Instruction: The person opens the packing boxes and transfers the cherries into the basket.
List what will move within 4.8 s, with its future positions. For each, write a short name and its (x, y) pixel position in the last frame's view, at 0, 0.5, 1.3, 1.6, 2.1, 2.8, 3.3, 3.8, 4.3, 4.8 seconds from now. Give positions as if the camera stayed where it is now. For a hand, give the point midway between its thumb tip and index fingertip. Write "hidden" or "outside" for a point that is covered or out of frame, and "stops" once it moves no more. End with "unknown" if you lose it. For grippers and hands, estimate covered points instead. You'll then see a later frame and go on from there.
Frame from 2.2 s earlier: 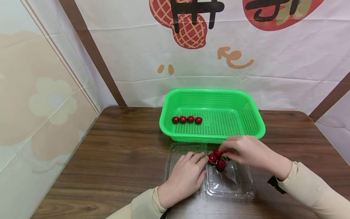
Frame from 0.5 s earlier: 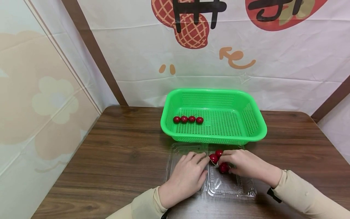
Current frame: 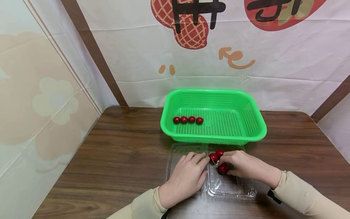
dark red cherry: (223, 169) (221, 169) (223, 164) (224, 162) (226, 157) (227, 149) (227, 141) (224, 134) (223, 128) (220, 123)
right hand: (216, 169) (215, 170) (217, 165) (217, 164) (220, 159) (220, 151) (220, 144) (218, 136) (216, 131) (213, 127)

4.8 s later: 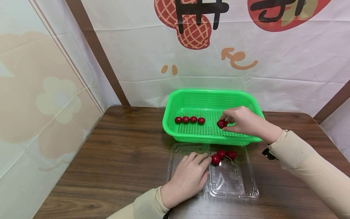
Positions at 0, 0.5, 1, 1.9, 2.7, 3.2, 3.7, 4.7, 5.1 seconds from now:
dark red cherry: (222, 123) (218, 119) (216, 114) (212, 111) (211, 111) (211, 113) (210, 116) (209, 120) (209, 121)
right hand: (215, 127) (211, 122) (209, 118) (205, 114) (204, 113) (204, 115) (204, 117) (202, 121) (202, 122)

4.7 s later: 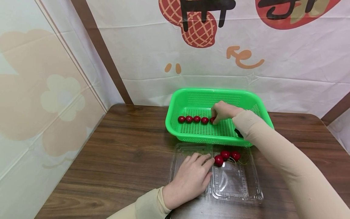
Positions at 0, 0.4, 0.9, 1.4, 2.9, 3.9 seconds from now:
right hand: (206, 121) (205, 122) (205, 122) (205, 120) (207, 114) (216, 119)

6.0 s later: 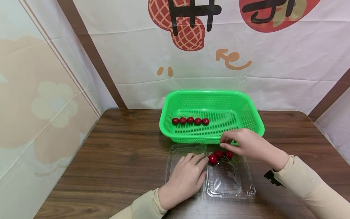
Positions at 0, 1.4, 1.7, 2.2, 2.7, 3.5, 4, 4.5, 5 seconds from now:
dark red cherry: (212, 159) (212, 159) (212, 161) (214, 163) (215, 165) (215, 166) (217, 166) (218, 163) (220, 159)

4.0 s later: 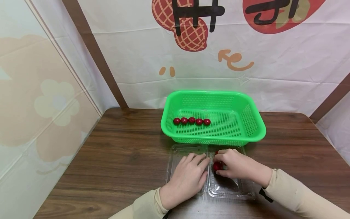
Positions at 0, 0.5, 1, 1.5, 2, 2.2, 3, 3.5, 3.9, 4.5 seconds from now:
dark red cherry: (218, 166) (220, 163) (222, 160) (224, 157) (224, 155) (223, 153) (224, 147) (223, 139) (221, 133) (218, 125)
right hand: (208, 167) (209, 162) (212, 159) (214, 157) (215, 155) (215, 155) (214, 148) (214, 140) (211, 135) (209, 128)

